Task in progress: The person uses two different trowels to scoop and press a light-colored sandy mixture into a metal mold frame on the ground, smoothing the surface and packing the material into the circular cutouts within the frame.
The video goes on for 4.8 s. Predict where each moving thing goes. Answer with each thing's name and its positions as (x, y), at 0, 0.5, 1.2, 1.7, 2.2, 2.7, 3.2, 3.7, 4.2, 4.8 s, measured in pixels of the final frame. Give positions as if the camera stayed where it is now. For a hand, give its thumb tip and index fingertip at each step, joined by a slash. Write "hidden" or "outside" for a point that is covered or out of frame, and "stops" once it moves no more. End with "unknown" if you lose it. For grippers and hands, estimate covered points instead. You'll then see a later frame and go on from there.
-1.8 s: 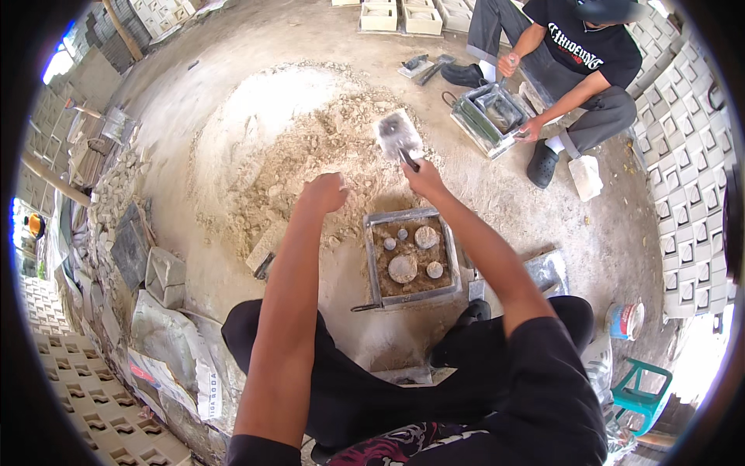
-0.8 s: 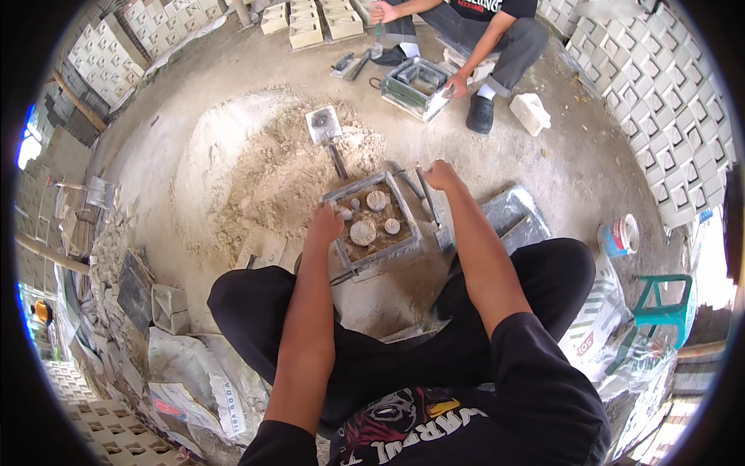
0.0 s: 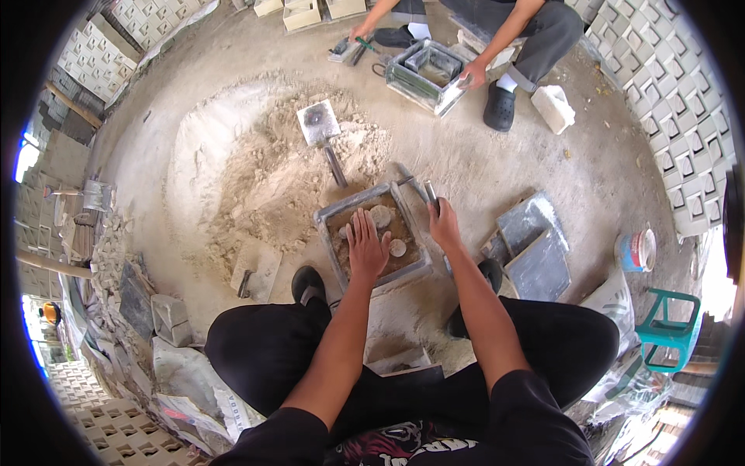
metal tamping hammer: (433, 200) (457, 189) (422, 180) (421, 193) (405, 182) (406, 188) (416, 201) (400, 198) (401, 193) (425, 201)
left hand: (388, 235)/(366, 214) (403, 256)/(396, 230) (337, 244)/(322, 234) (336, 246)/(322, 238) (352, 243)/(334, 226) stops
right hand: (430, 205)/(436, 200) (447, 168)/(448, 188) (405, 152)/(409, 188) (402, 167)/(399, 192) (381, 154)/(386, 178) (380, 155)/(386, 179) (395, 177)/(397, 201) (387, 182)/(392, 203) (389, 176)/(392, 192) (401, 171)/(400, 197)

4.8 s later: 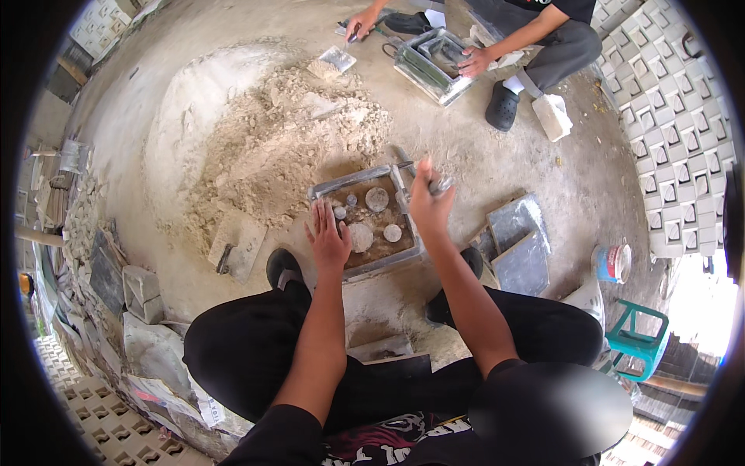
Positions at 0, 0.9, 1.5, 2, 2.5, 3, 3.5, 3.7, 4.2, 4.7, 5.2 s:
metal tamping hammer: (433, 189) (431, 190) (433, 211) (431, 226) (427, 175) (407, 138) (403, 143) (406, 148) (417, 180) (430, 201) (421, 158)
right hand: (414, 155)/(408, 181) (417, 166)/(418, 196) (423, 186)/(419, 212) (421, 204)/(416, 230) (415, 159)/(411, 182) (389, 120)/(393, 150) (384, 122)/(389, 151) (389, 134)/(391, 160) (403, 162)/(402, 187) (416, 175)/(415, 199) (401, 133)/(400, 156)

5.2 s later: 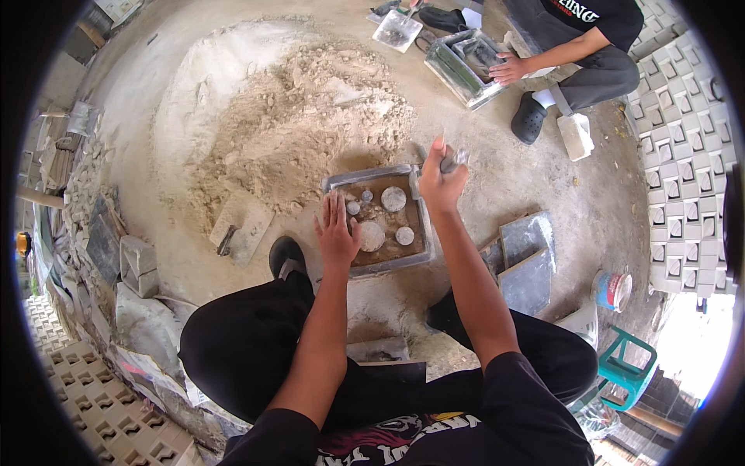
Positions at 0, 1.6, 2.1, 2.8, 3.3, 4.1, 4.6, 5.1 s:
metal tamping hammer: (447, 164) (438, 150) (445, 172) (435, 171) (437, 171) (443, 164) (444, 195) (448, 209)
right hand: (430, 136)/(425, 159) (431, 135)/(425, 158) (427, 155)/(422, 175) (424, 161)/(422, 180) (423, 155)/(422, 179) (421, 138)/(420, 163) (427, 166)/(425, 184) (440, 179)/(433, 197)

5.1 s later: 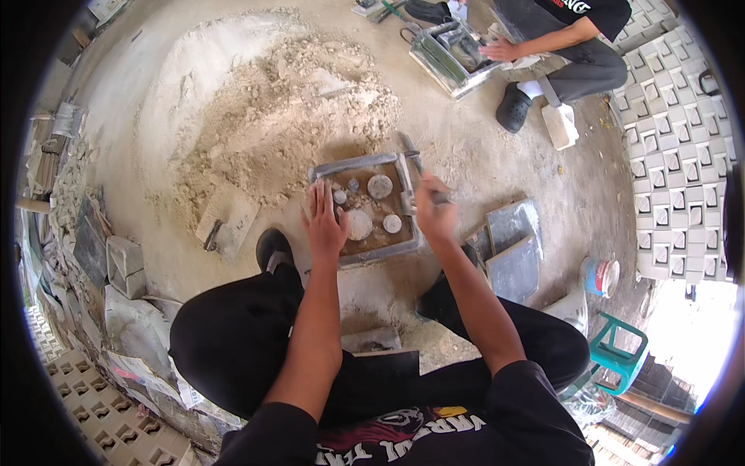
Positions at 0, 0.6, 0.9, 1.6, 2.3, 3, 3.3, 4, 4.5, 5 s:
metal tamping hammer: (434, 198) (438, 209) (447, 227) (444, 223) (444, 224) (429, 200) (432, 192) (426, 153) (416, 131) (424, 149)
right hand: (425, 168)/(418, 187) (423, 190)/(423, 214) (426, 197)/(426, 222) (433, 202)/(428, 225) (428, 204)/(425, 226) (428, 178)/(425, 203) (427, 165)/(423, 192) (418, 130)/(410, 154) (404, 117)/(400, 145) (413, 128)/(408, 150)

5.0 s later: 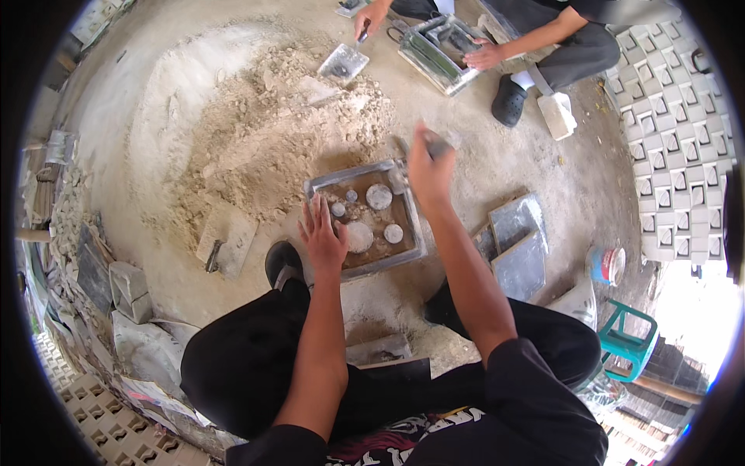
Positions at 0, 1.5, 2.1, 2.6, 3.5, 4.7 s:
metal tamping hammer: (426, 154) (431, 160) (429, 184) (459, 187) (434, 197) (403, 223)
right hand: (414, 133)/(409, 155) (422, 132)/(415, 158) (420, 152)/(416, 179) (457, 155)/(444, 186) (459, 156)/(444, 189) (383, 205)/(397, 226)

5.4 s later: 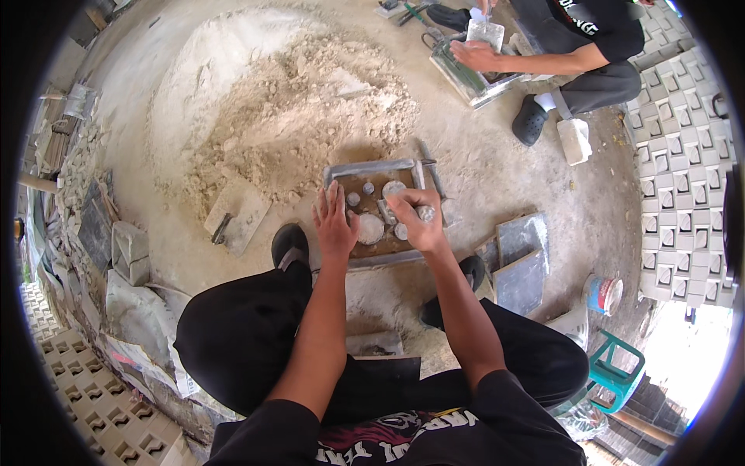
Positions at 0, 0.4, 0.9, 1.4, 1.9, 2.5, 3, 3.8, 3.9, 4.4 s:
metal tamping hammer: (413, 213) (406, 215) (414, 189) (423, 216) (421, 229) (400, 227) (380, 227) (378, 240) (382, 229) (407, 217)
left hand: (351, 216)/(338, 188) (353, 216)/(339, 190) (355, 210)/(337, 189) (348, 202)/(329, 186) (346, 198)/(330, 186) (349, 198)/(331, 186) (336, 197)/(320, 190) (348, 207)/(333, 191) unknown
right hand: (399, 196)/(403, 213) (372, 206)/(383, 205) (387, 170)/(388, 185) (409, 182)/(400, 206) (412, 197)/(408, 228) (386, 217)/(389, 228) (363, 221)/(363, 228) (369, 227)/(369, 232) (370, 223)/(368, 233) (397, 204)/(394, 230)

